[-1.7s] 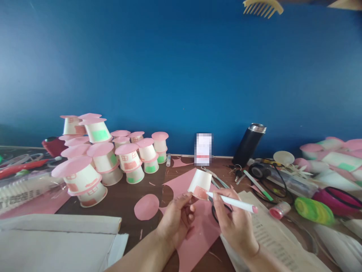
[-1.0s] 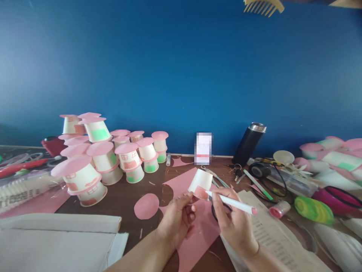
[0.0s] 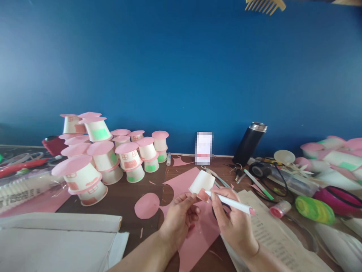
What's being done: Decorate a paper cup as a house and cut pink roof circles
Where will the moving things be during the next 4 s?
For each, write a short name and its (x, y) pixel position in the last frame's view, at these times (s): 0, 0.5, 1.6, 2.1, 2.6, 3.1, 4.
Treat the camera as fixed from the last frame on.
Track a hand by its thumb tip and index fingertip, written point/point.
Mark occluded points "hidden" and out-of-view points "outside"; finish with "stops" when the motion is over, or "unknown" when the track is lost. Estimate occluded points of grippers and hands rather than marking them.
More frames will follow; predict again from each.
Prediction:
white paper cup: (202, 185) (199, 183) (198, 182) (198, 181) (195, 178) (201, 180) (200, 181)
left hand: (198, 193)/(197, 199) (188, 191)/(189, 193) (187, 191)/(187, 193) (188, 193)/(188, 194) (186, 192)/(185, 192) (189, 191)/(190, 192) (200, 196)/(204, 194)
right hand: (213, 196)/(210, 195) (216, 197)/(213, 194) (215, 197)/(212, 195) (215, 196)/(213, 192) (217, 184)/(216, 186) (212, 189)/(216, 188) (213, 187)/(215, 188)

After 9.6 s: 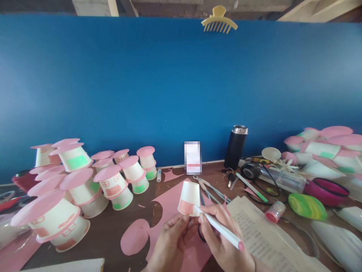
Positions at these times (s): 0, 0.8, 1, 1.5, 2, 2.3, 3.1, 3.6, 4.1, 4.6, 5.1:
right hand: (203, 217)/(200, 213) (203, 217)/(200, 214) (204, 217)/(200, 214) (203, 218)/(200, 215) (202, 218)/(200, 215) (203, 218)/(200, 216) (202, 220)/(200, 218) (207, 216)/(204, 207) (203, 218)/(200, 212) (202, 219)/(199, 213) (202, 219)/(198, 215)

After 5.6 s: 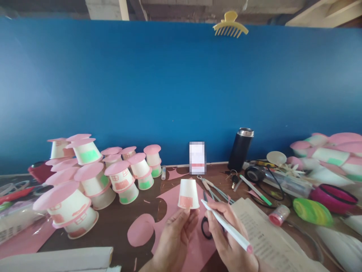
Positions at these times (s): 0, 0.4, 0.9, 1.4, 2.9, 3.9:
white paper cup: (188, 194) (185, 190) (186, 191) (201, 201) (182, 202) (187, 207)
white marker with pink end: (227, 226) (226, 228) (227, 230) (228, 205) (226, 233) (226, 231)
left hand: (189, 209)/(189, 210) (185, 208)/(186, 204) (189, 208)/(193, 207) (205, 221)/(210, 220) (169, 195)/(185, 197) (180, 203)/(184, 202)
right hand: (211, 216)/(208, 208) (210, 215)/(207, 207) (212, 213)/(205, 203) (216, 197)/(216, 185) (216, 223)/(207, 203) (211, 219)/(207, 208)

